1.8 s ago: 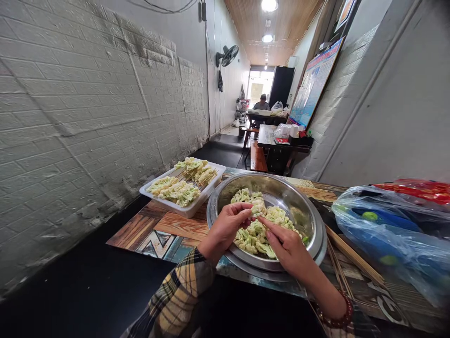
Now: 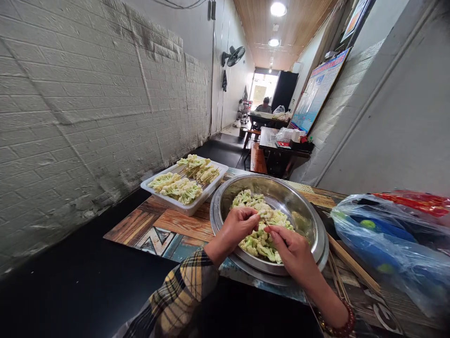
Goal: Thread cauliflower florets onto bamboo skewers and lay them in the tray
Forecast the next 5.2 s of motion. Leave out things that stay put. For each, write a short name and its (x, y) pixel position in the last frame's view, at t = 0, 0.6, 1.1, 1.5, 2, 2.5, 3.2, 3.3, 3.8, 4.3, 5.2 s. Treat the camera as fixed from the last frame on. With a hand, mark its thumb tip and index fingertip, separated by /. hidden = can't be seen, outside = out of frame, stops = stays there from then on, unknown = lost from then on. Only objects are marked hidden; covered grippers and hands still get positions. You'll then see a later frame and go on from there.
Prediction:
thin bamboo skewer: (292, 275) (291, 275) (291, 278) (298, 280) (303, 273) (312, 269) (314, 271) (314, 269) (312, 272) (307, 271) (296, 281)
small cauliflower floret: (261, 220) (265, 223) (260, 216) (265, 217) (274, 220) hidden hidden hidden hidden hidden hidden
white cauliflower floret: hidden hidden hidden hidden hidden hidden (268, 220) (272, 217) (258, 203) (256, 207) (255, 203)
left hand: (264, 216)/(260, 229) (268, 221)/(264, 234) (263, 210)/(257, 224) (267, 211)/(259, 228) (275, 214)/(273, 225) (260, 220)/(261, 221) (268, 227)/(267, 228) (271, 221)/(268, 222) (267, 207)/(261, 200) (261, 206)/(255, 206) (257, 208)/(256, 197)
right hand: (272, 233)/(263, 231) (272, 230)/(267, 237) (269, 232)/(261, 233) (273, 231)/(264, 235) (282, 225)/(274, 231) (292, 223)/(281, 225) (295, 225)/(283, 224) (296, 224)/(284, 226) (293, 226)/(281, 227) (287, 228)/(277, 229) (275, 236)/(267, 241)

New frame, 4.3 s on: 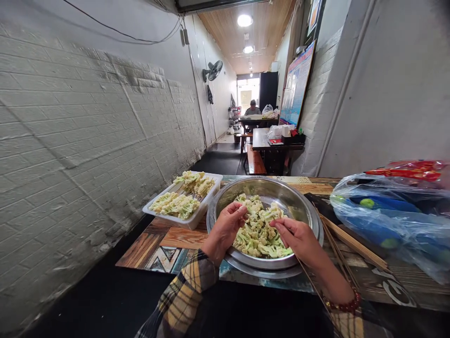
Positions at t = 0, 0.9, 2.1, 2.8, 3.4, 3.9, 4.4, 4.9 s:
thin bamboo skewer: (299, 261) (289, 272) stops
left hand: (248, 208)/(244, 209) (244, 210)/(244, 200) (247, 212)/(244, 203) (246, 211)/(245, 205) (247, 215)/(243, 208) (249, 217)/(244, 210) (249, 219)/(246, 210) (251, 220)/(249, 213)
right hand: (276, 223)/(269, 227) (265, 233)/(260, 239) (265, 233)/(262, 243) (266, 235)/(260, 241) (264, 236)/(260, 246) (264, 237)/(258, 241) (262, 237)/(260, 246) (263, 235)/(259, 241)

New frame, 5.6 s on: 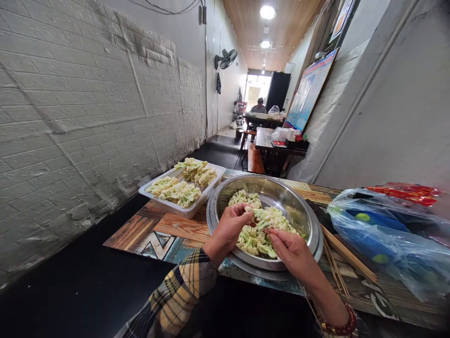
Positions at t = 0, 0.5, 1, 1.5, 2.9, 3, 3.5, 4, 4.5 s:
thin bamboo skewer: (295, 277) (298, 276) (298, 277) (293, 277) (286, 285) (287, 286) (290, 288) (281, 289) (284, 285)
right hand: (270, 236)/(261, 235) (269, 237)/(261, 240) (269, 239)/(267, 253) (270, 235)/(262, 240) (265, 238)/(258, 246) (267, 238)/(259, 247) (269, 233)/(261, 240) (262, 233)/(257, 241) (266, 232)/(263, 242)

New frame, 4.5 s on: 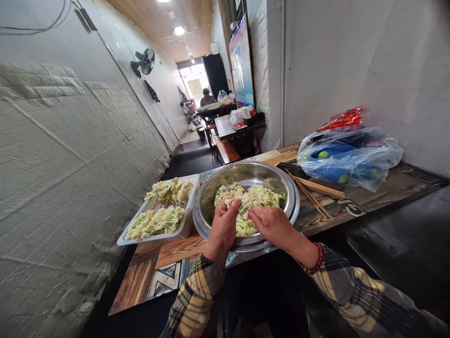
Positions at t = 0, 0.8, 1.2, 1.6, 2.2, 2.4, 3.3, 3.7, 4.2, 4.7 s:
thin bamboo skewer: (280, 246) (283, 246) (289, 240) (296, 228) (296, 223) (297, 223) (291, 229) (291, 232) stops
white cauliflower floret: (229, 202) (228, 200) (232, 191) hidden hidden hidden hidden hidden hidden hidden
left hand: (239, 200)/(238, 203) (238, 198)/(237, 199) (233, 196)/(236, 194) (235, 206)/(237, 206) (237, 225)/(240, 226) (240, 214)/(241, 215) (228, 201)/(219, 191) (227, 201)/(220, 203) (227, 204)/(221, 189) (229, 202)/(228, 194)
right hand: (250, 214)/(252, 223) (251, 213)/(251, 222) (257, 207)/(254, 215) (268, 197)/(263, 204) (270, 197)/(266, 205) (269, 197)/(266, 207) (264, 208)/(265, 218) (262, 210)/(263, 218) (262, 211)/(263, 220) (262, 215)/(259, 221)

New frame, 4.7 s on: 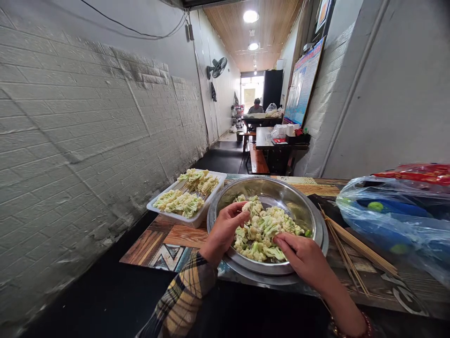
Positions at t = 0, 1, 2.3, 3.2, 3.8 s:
left hand: (250, 212)/(251, 203) (254, 216)/(255, 209) (246, 210)/(242, 218) (247, 210)/(246, 212) (248, 215)/(247, 218)

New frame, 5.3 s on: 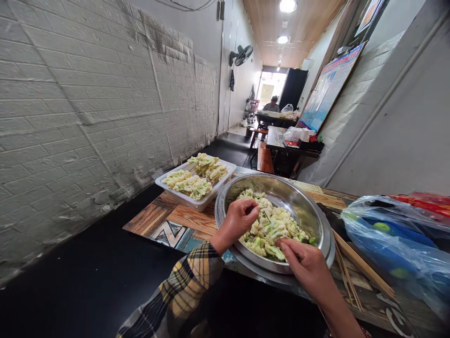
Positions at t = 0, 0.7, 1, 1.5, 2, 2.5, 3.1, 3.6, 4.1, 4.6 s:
left hand: (259, 209)/(260, 216) (264, 213)/(262, 220) (266, 209)/(262, 219) (262, 208)/(261, 218) (261, 207)/(262, 215) (264, 208)/(258, 216) (258, 199)/(256, 211) (259, 201)/(252, 214) stops
right hand: (283, 245)/(273, 247) (282, 243)/(273, 244) (283, 242)/(273, 241) (281, 243)/(271, 239) (282, 241)/(271, 236) (278, 241)/(268, 239) stops

